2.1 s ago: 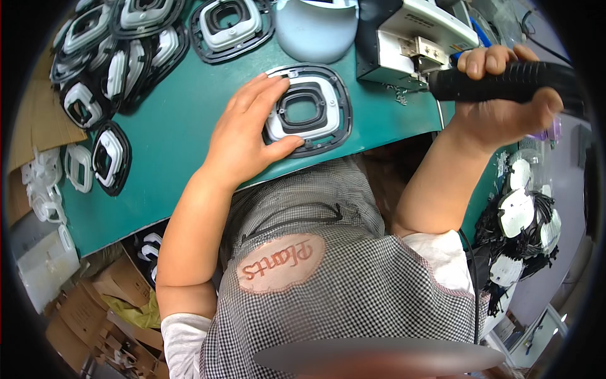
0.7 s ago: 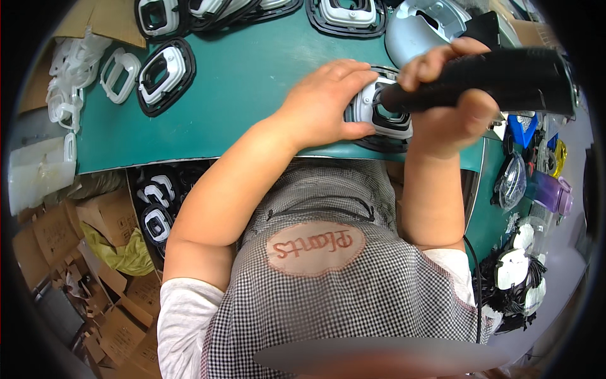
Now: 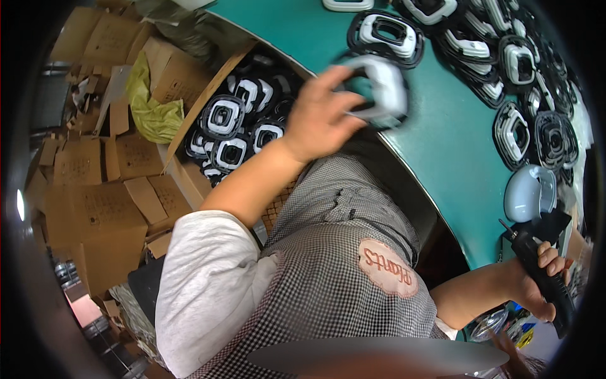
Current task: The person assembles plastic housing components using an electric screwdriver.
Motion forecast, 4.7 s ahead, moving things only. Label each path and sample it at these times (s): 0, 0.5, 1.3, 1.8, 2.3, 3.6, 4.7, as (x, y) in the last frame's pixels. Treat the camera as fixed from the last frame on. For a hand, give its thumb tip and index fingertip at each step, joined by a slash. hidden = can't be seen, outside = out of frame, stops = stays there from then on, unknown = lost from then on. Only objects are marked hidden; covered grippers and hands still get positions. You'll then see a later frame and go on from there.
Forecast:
black electric screwdriver: (540, 273) (541, 252) (541, 225) (544, 224) (542, 223) (537, 222) (537, 220)
black housing with white ring fitted: (367, 91) (269, 99) (277, 105) stops
black plastic housing: (555, 140) (555, 140) (555, 140) (555, 140) (558, 134) (462, 172) (462, 172)
white plastic ring: (347, 3) (347, 3) (347, 3) (347, 3) (347, 3) (347, 3) outside
left hand: (358, 120)/(358, 99) (263, 116)/(262, 102) (308, 62)/(310, 56) (550, 135)/(553, 125) (550, 141)/(553, 127) (348, 4)/outside outside
right hand: (542, 325)/(564, 273) (550, 287)/(557, 240) (548, 236)/(547, 206) (538, 211)/(543, 205) (533, 207)/(540, 202) (545, 215)/(546, 207) (546, 213)/(545, 205)

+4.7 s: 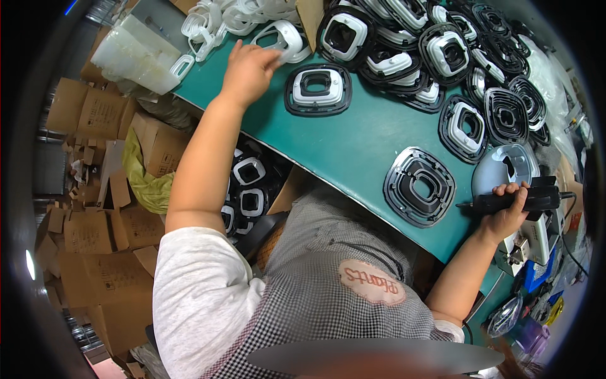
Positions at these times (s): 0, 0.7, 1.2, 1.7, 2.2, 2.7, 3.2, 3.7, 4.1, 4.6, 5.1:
black electric screwdriver: (516, 201) (518, 199) (518, 202) (538, 284) (544, 302) (528, 279) (518, 250) (517, 253) (513, 274) (513, 283) (515, 289)
black plastic housing: (419, 188) (419, 188) (421, 189) (426, 193) (436, 209) (439, 210) (439, 209) (440, 208) (446, 206) stops
white plastic ring: (279, 41) (420, 184) (425, 189) (431, 192) (441, 209) (442, 209) (441, 208) (441, 207) (447, 205) stops
left hand: (276, 64)/(278, 56) (389, 199)/(393, 192) (406, 204)/(424, 188) (409, 206)/(435, 172) (418, 220)/(447, 189) (420, 222)/(449, 190) (421, 221)/(447, 190) (423, 222)/(448, 191) (440, 247)/(452, 234) (441, 259)/(449, 253) (442, 259)/(449, 255)
right hand: (523, 190)/(522, 182) (522, 187)/(522, 181) (523, 188)/(522, 182) (539, 334)/(562, 278) (541, 335)/(559, 291) (524, 336)/(551, 264) (513, 307)/(532, 228) (522, 309)/(536, 235) (519, 335)/(542, 267) (525, 327)/(538, 278) (529, 333)/(541, 285)

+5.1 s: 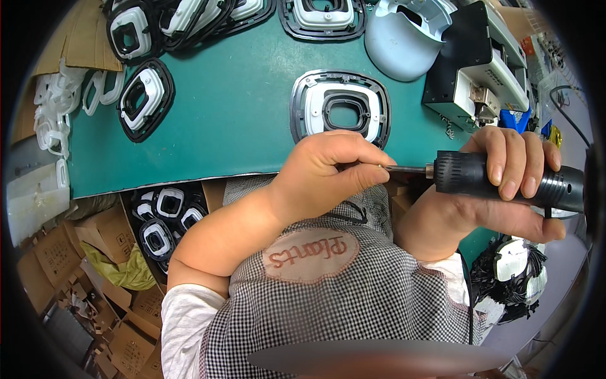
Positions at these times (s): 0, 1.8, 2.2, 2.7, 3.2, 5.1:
black electric screwdriver: (511, 178) (552, 167) (553, 162) (526, 158) (464, 115) (492, 109)
black plastic housing: (341, 114) (364, 119) (366, 118) (365, 118) (364, 117) hidden
white plastic ring: (343, 112) (365, 117) (367, 116) (365, 117) (363, 116) hidden
left hand: (381, 181)/(387, 170) (346, 145)/(350, 89) (344, 144)/(350, 87) (340, 141)/(347, 85) (345, 139)/(346, 80) unknown
right hand: (558, 241)/(552, 164) (569, 233)/(573, 157) (572, 204)/(564, 139) (554, 225)/(551, 133) (497, 207)/(457, 63) (519, 141)/(485, 69)

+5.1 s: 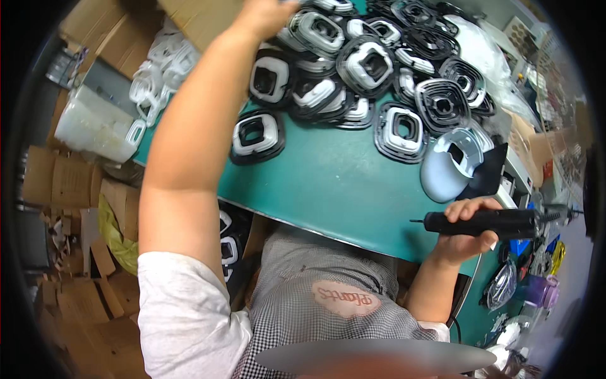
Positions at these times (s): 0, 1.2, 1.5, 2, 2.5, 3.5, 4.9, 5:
black electric screwdriver: (483, 224) (473, 203) (470, 204) stops
black plastic housing: (441, 104) (451, 82) (392, 150) (360, 201) (372, 202) stops
white plastic ring: (228, 106) (228, 106) (228, 106) (228, 106) (228, 106) (227, 145) (314, 164) (344, 174)
left hand: outside (434, 64)/(429, 57) (375, 111)/(370, 116) (342, 211)/(354, 186) (330, 182)/(330, 162) (231, 159)/(224, 160) (301, 187)/(297, 180) (327, 198)/(326, 192)
right hand: (494, 242)/(487, 198) (473, 217)/(464, 183) (475, 214)/(466, 182) (480, 208)/(470, 177) (482, 209)/(475, 181) (483, 209)/(477, 182) (479, 204)/(471, 177) (480, 207)/(472, 180)

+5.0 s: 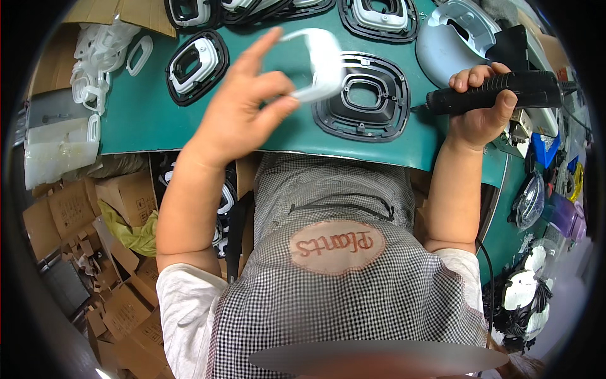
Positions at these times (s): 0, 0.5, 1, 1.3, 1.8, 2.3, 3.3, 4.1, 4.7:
black electric screwdriver: (492, 95) (496, 93) (517, 124) (560, 195) (567, 189) (541, 165) (545, 142) (565, 177) (497, 97)
black plastic housing: (362, 97) (365, 97) (362, 95) (370, 99) (383, 103) (396, 108) (399, 111) (397, 109) (402, 108)
white plastic ring: (307, 66) (366, 96) (363, 93) (372, 97) (385, 102) (397, 106) stops
left hand: (293, 105)/(289, 97) (356, 122)/(369, 88) (342, 112)/(361, 60) (352, 117)/(371, 65) unknown
right hand: (512, 99)/(492, 63) (511, 101)/(491, 63) (545, 178)/(530, 94) (572, 270)/(587, 197) (573, 253)/(585, 179) (555, 251)/(569, 142) (553, 213)/(549, 104) (580, 235)/(583, 158) (529, 185)/(490, 54)

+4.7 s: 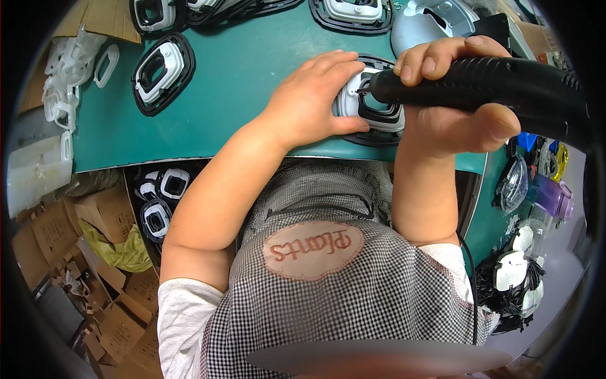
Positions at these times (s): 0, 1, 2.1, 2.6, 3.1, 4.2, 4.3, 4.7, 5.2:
black electric screwdriver: (483, 85) (508, 122) (495, 88) (492, 93) (490, 89) (480, 87) stops
black plastic housing: hidden outside outside outside outside (342, 84) stops
left hand: (359, 122)/(361, 64) (363, 124)/(375, 97) unknown
right hand: (520, 176)/(474, 40) (540, 189)/(522, 78) (495, 109)/(466, 59) (471, 117)/(464, 64) (491, 110)/(462, 60) (498, 96)/(477, 57) stops

